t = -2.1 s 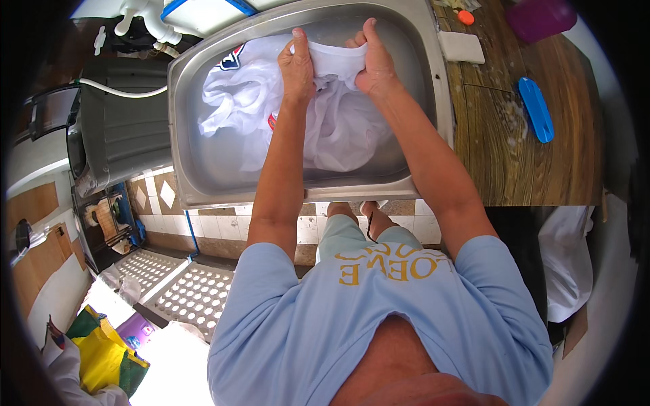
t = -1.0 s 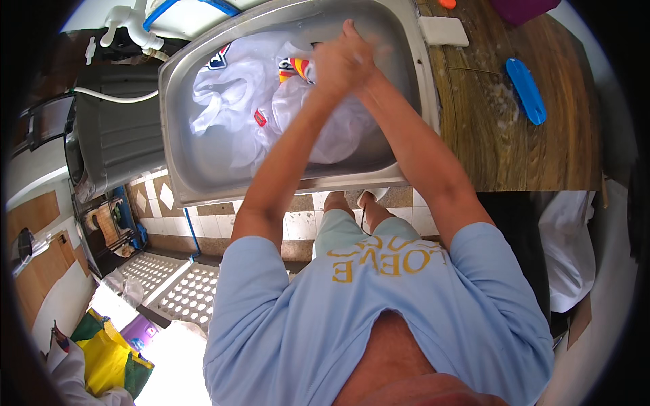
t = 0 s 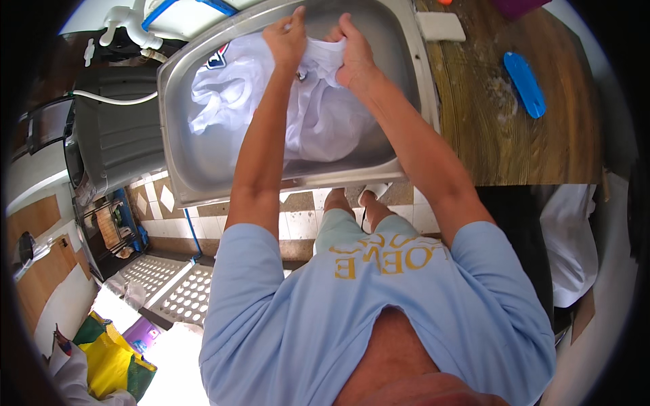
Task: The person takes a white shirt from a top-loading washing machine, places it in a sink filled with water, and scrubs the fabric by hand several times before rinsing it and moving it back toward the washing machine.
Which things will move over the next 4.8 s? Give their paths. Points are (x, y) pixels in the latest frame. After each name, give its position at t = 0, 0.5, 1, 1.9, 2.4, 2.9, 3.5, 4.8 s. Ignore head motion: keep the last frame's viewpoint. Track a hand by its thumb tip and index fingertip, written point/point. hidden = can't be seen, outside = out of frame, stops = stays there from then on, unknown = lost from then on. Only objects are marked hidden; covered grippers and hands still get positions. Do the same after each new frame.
white tank top with red and yellow logo: (323, 104) (328, 99) (326, 92) (324, 96) (317, 92) (331, 102) (319, 104) (277, 97)
left hand: (312, 12)/(309, 32) (316, 34)/(309, 44) (295, 21)/(308, 27) (309, 21)/(301, 37) (291, 37)/(297, 44) (324, 44)/(310, 49) (356, 26)/(348, 33) (213, 28)/(229, 35)
right hand: (351, 13)/(346, 38) (349, 25)/(356, 26) (355, 19)/(343, 23) (367, 15)/(358, 32) (372, 11)/(367, 21) (360, 34)/(364, 36) (346, 28)/(335, 32) (323, 16)/(330, 18)

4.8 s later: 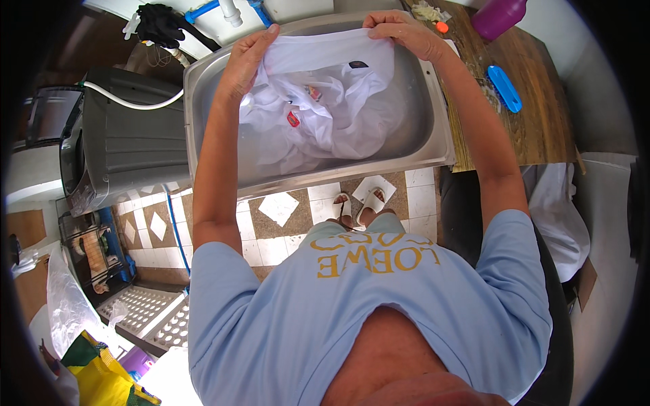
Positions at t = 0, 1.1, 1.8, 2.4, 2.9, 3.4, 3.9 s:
white tank top with red and yellow logo: (325, 96) (348, 100) (344, 106) (326, 93) (328, 75) (361, 97) (376, 86)
left hand: (275, 29)/(284, 39) (318, 35)/(332, 43) (334, 31)/(323, 43) (299, 3)/(304, 13) outside (350, 97)/(350, 102) (309, 81)/(302, 80)
right hand: (371, 35)/(371, 38) (363, 48)/(356, 48) (338, 30)/(329, 43) (356, 60)/(359, 51) (399, 67)/(405, 55) (450, 43)/(419, 36) (513, 33)/(493, 9)

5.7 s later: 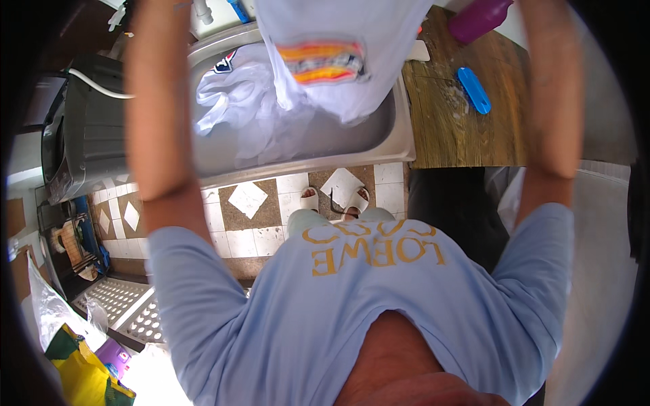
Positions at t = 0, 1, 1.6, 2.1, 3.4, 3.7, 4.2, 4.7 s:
white tank top with red and yellow logo: (333, 56) (321, 83) (309, 98) (312, 87) (333, 67) (325, 70) (325, 73) (322, 68)
left hand: outside (291, 53)/(292, 49) (327, 49)/(318, 49) (295, 38)/(288, 35) (348, 68)/(334, 65) (330, 57)/(324, 61) (318, 96)/(303, 69) (331, 63)/(316, 66)
right hand: outside (356, 45)/(351, 38) (328, 50)/(317, 52) (340, 60)/(351, 55) (333, 63)/(316, 61) (327, 58)/(316, 57) (328, 58)/(331, 50) (319, 63)/(303, 63)

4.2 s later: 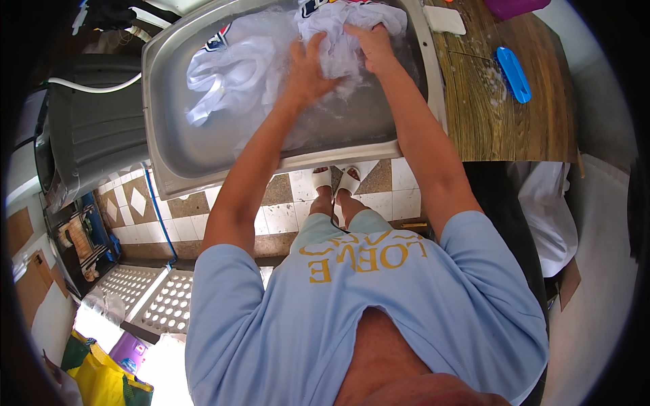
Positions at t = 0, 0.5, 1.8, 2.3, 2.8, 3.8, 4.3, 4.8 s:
white tank top with red and yellow logo: (345, 41) (342, 34) (332, 80) (337, 90) (330, 73) (331, 63) (341, 88) (331, 57)
left hand: (336, 67)/(318, 36) (353, 29)/(334, 32) (328, 54)/(320, 49) (334, 19)/(318, 21) (316, 28)/(308, 28) (243, 2)/(251, 13) (321, 25)/(313, 25) (323, 3)/outside
right hand: (348, 23)/(352, 13) (337, 29)/(317, 29) (353, 27)/(363, 19) (370, 27)/(377, 19) outside outside (341, 30)/(336, 21) outside

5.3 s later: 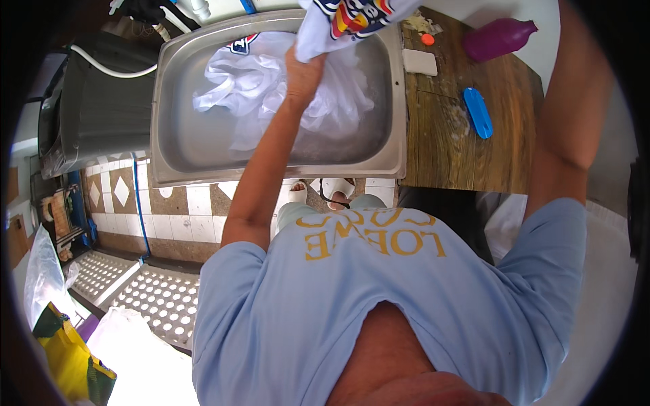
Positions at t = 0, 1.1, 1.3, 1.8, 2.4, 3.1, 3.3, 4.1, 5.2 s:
white tank top with red and yellow logo: (330, 61) (317, 43) (334, 54) (330, 76) (337, 67) (343, 66) (331, 60) (302, 76) (84, 232)
left hand: (330, 46)/(324, 35) (275, 44)/(304, 35) (287, 39)/(310, 36) (287, 62)/(316, 63) (351, 79)/(348, 61) (344, 61)/(345, 50) (367, 85)/(370, 74) (356, 98)/(360, 95) (74, 236)/(76, 233)

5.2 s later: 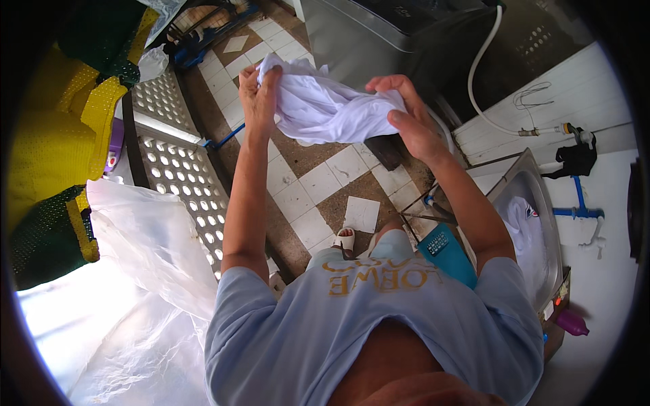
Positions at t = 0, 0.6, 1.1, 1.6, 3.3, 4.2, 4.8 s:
white tank top with red and yellow logo: (327, 107) (216, 62) (196, 28) (202, 14) outside (407, 12) hidden
left hand: (280, 71)/(279, 72) (163, 54)/(167, 55) (156, 21)/(161, 21) outside unknown
right hand: (388, 112)/(382, 91) (252, 40)/(252, 44) outside outside outside (461, 157)/(465, 159) (481, 308)/(483, 303)

